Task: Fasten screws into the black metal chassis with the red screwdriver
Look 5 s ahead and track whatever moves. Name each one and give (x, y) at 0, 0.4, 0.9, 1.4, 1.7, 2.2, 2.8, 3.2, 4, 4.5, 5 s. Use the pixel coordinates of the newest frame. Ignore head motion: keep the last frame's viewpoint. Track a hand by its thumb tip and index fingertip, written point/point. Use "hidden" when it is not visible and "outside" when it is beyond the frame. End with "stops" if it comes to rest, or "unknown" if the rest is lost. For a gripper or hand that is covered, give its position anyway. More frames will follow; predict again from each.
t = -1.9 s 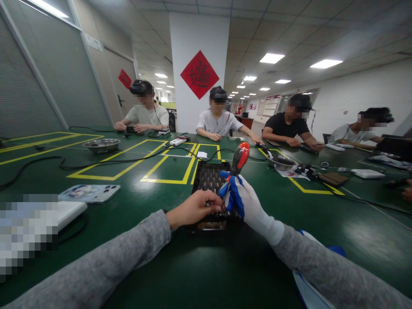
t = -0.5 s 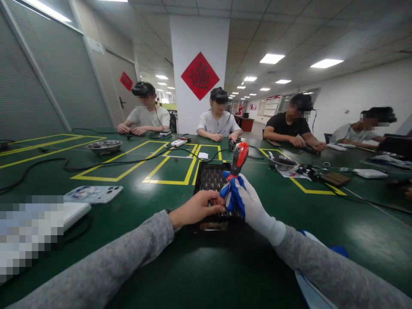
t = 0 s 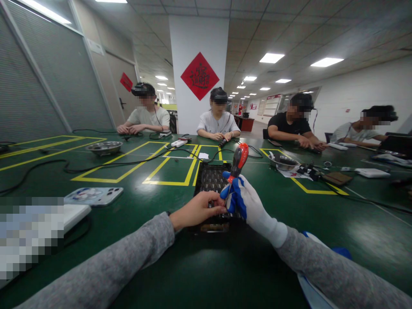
red and black screwdriver: (237, 169) (238, 170) (238, 170) (242, 170) (241, 169) (240, 170) (239, 170) (244, 170) stops
left hand: (227, 211)/(224, 212) (227, 210)/(225, 211) (227, 213)/(224, 213) (226, 211)/(224, 209) (226, 211)/(225, 211) (227, 212)/(223, 210) (225, 212)/(225, 215) (220, 199)/(207, 201) (219, 200)/(216, 200) (219, 206)/(218, 207) (218, 201)/(215, 207)
right hand: (237, 181)/(228, 175) (239, 181)/(229, 174) (237, 180)/(230, 175) (238, 180)/(230, 177) (240, 179)/(231, 174) (238, 180)/(230, 173) (236, 180)/(227, 176) (239, 178)/(234, 175) (241, 178)/(236, 176) (245, 175)/(239, 175) (242, 179)/(235, 174)

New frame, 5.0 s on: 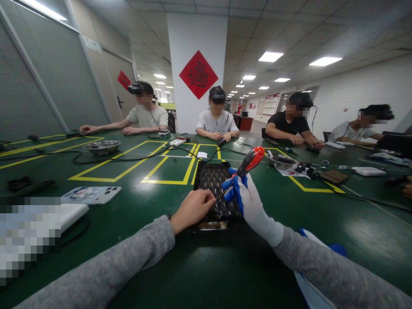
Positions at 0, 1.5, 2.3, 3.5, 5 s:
red and black screwdriver: (243, 170) (243, 171) (237, 173) (240, 170) (235, 169)
left hand: (215, 199)/(213, 205) (221, 198)/(221, 212) (225, 214)/(222, 220) (229, 212)/(228, 212) (227, 213)/(226, 215)
right hand: (239, 178)/(232, 172) (237, 179)/(233, 181) (233, 182)/(232, 188) (236, 179)/(230, 180) (233, 179)/(227, 176)

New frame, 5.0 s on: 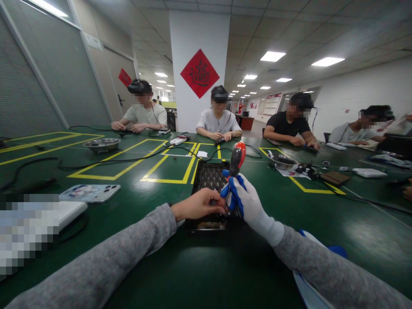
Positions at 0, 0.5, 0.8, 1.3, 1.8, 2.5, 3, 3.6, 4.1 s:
red and black screwdriver: (235, 168) (233, 168) (233, 169) (232, 169) (235, 169) (234, 168) (237, 169) (238, 171) (260, 155)
left hand: (227, 213)/(225, 214) (226, 214)/(227, 214) (226, 213)/(227, 215) (226, 212)/(227, 215) (226, 212)/(226, 213) (228, 215)/(224, 214) (227, 213)/(225, 212) (226, 212)/(226, 214) (218, 181)/(224, 187)
right hand: (233, 179)/(227, 175) (233, 180)/(226, 179) (233, 180)/(227, 179) (233, 178)/(227, 181) (234, 178)/(228, 180) (233, 179)/(228, 181) (235, 178)/(229, 177) (238, 177)/(231, 175) (247, 168)/(244, 156)

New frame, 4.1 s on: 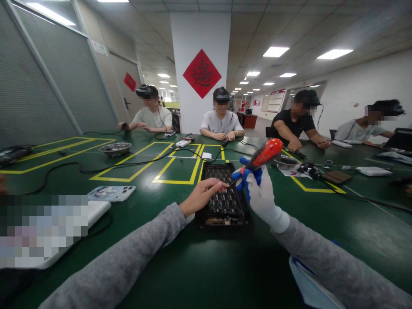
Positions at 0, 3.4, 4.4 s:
red and black screwdriver: (256, 162) (179, 205) (179, 205)
black metal chassis: (221, 196) (315, 206) (311, 205)
small circuit board with brass part: (219, 221) (219, 221) (346, 245)
left hand: (221, 184)/(227, 189) (187, 191)/(191, 189) (187, 191)/(191, 189)
right hand: (246, 173)/(243, 163) (326, 208)/(328, 208) (351, 236)/(342, 229)

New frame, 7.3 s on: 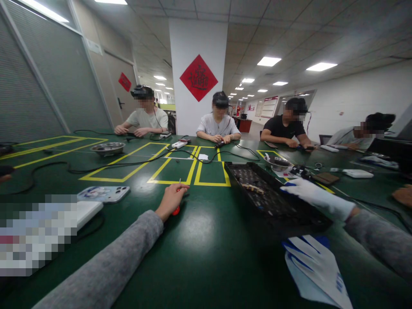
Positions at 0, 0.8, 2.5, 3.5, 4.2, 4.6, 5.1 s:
red and black screwdriver: (177, 204) (174, 203) (248, 198) stops
black metal chassis: (270, 199) (219, 199) stops
small circuit board with brass part: (253, 189) (213, 190) (213, 190) (211, 216) stops
left hand: (185, 189)/(190, 188) (184, 189)/(176, 185) (199, 189)/(202, 177) (200, 190)/(205, 179) stops
right hand: (282, 188)/(284, 190) (238, 196)/(238, 199) unknown

